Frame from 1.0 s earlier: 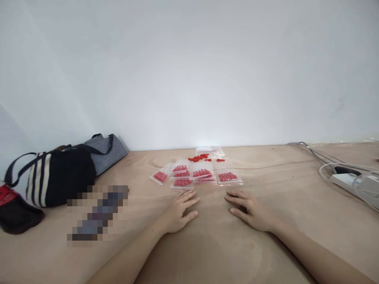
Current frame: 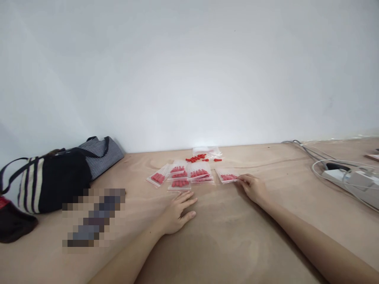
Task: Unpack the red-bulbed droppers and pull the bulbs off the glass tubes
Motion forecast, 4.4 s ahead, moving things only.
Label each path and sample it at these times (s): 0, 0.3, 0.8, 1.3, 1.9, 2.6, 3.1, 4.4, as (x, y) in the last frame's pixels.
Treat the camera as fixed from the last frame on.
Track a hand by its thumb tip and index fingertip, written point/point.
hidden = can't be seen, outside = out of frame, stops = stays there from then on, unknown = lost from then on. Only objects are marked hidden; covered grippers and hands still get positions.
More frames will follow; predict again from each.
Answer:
clear zip bag: (227, 174) (235, 203) (203, 210) (203, 206) (203, 208) stops
right hand: (239, 181)/(236, 182) (254, 199)/(248, 201) (219, 195)/(214, 187) (216, 200)/(219, 204) (214, 199)/(220, 205) (218, 205)/(218, 210) (218, 205)/(218, 210) (219, 202)/(223, 209)

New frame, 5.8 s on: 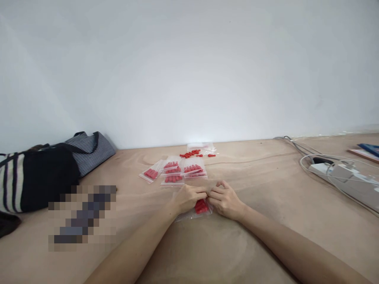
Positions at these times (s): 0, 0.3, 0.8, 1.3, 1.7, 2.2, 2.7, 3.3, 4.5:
bunch of three red-bulbed droppers: hidden hidden hidden hidden hidden (204, 207) (219, 200) (227, 188) (223, 182)
left hand: (203, 194)/(203, 203) (198, 191)/(202, 199) (195, 218)/(193, 192) (197, 217)/(201, 196) unknown
right hand: (210, 198)/(213, 205) (212, 197)/(214, 205) (213, 200)/(208, 206) (210, 216)/(206, 204) (207, 219)/(205, 204) (208, 217)/(206, 209) (225, 208)/(223, 198) (226, 191)/(223, 188) (228, 176)/(230, 176)

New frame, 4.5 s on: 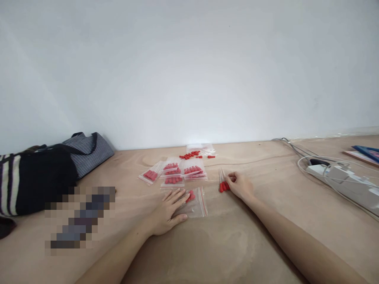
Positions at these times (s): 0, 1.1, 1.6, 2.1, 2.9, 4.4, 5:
clear zip bag: (191, 204) (197, 210) (199, 212) (200, 213) (194, 209) (175, 204) (166, 205)
pair of red-bulbed droppers: (189, 197) (200, 207) (204, 209) (213, 210) (236, 222) (231, 182) (230, 182)
left hand: (187, 217)/(191, 195) (196, 222)/(198, 200) (195, 223)/(198, 200) (195, 224)/(199, 201) (187, 220)/(191, 197) (183, 211)/(187, 201) (161, 199)/(158, 192)
right hand: (227, 177)/(229, 177) (204, 213)/(206, 203) (205, 215)/(209, 209) (210, 218)/(214, 210) (236, 229)/(238, 224) (227, 180)/(232, 184) (225, 183)/(225, 183)

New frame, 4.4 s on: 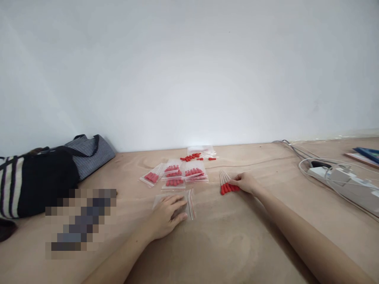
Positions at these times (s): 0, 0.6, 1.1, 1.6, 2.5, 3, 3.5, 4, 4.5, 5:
clear zip bag: (176, 206) (168, 207) (146, 188) (141, 197) stops
clear zip bag: (153, 176) (153, 176) (153, 176) (154, 171) (194, 209) (193, 213) (194, 214) (195, 216) stops
left hand: (185, 213)/(188, 203) (162, 201)/(160, 194) (148, 175)/(148, 172) (150, 163)/(148, 165) (198, 221)/(202, 217) (205, 226)/(206, 202) (205, 200)/(215, 201) (209, 197)/(210, 204) stops
right hand: (228, 182)/(234, 187) (227, 185)/(227, 185) (227, 184)/(227, 183) (228, 184)/(227, 183) (216, 208)/(207, 201) (212, 206)/(214, 207) (212, 207)/(216, 214) (217, 203)/(216, 209) (216, 208)/(216, 212) (217, 208)/(220, 214)

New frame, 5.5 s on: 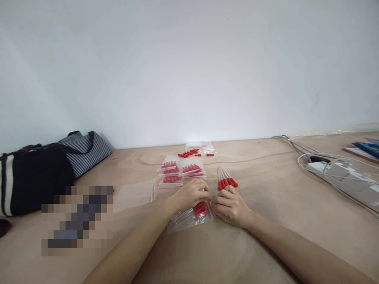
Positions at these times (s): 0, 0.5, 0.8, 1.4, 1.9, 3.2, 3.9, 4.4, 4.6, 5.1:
clear zip bag: (191, 215) (191, 215) (191, 215) (193, 215) (192, 215) (191, 210) (194, 210) (188, 206) stops
pair of red-bulbed droppers: hidden hidden hidden hidden hidden hidden (212, 206) (238, 172) (243, 172) (234, 180)
left hand: (208, 199)/(207, 202) (209, 198)/(206, 201) (208, 197)/(206, 202) (209, 199)/(209, 204) (208, 200)/(205, 207) (198, 220)/(198, 197) (197, 220)/(199, 199) (191, 217)/(192, 196) unknown
right hand: (213, 205)/(219, 213) (213, 205)/(215, 208) (213, 203)/(216, 208) (215, 204)/(215, 209) (214, 206)/(211, 206) (205, 220)/(206, 208) (219, 212)/(213, 207) (243, 176)/(242, 172) (243, 173)/(245, 170) (234, 180)/(234, 183)

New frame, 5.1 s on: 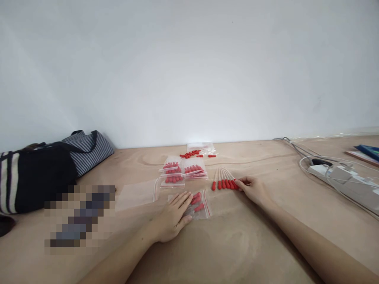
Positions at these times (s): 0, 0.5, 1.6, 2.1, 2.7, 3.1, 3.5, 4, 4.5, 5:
pair of red-bulbed droppers: (195, 198) (195, 198) (197, 203) (203, 206) (211, 209) (249, 173) (243, 181) (242, 183) hidden hidden
single red-bulbed dropper: (197, 209) (197, 209) (197, 209) (197, 209) (197, 209) (197, 209) (197, 209) (197, 209) (232, 192) (235, 181)
left hand: (193, 216)/(195, 196) (193, 216)/(194, 196) (191, 218)/(193, 192) (192, 218)/(194, 195) (192, 219)/(195, 197) (192, 219)/(196, 198) (192, 219)/(197, 199) (193, 219)/(197, 199) (191, 219)/(195, 197) (179, 203)/(178, 192)
right hand: (236, 181)/(235, 184) (235, 179)/(234, 181) (198, 214)/(199, 201) (199, 218)/(202, 210) (208, 215)/(205, 209) (248, 176)/(244, 177) (241, 178)/(242, 182) (210, 205)/(210, 204) (233, 192)/(235, 195) (229, 183)/(234, 187)

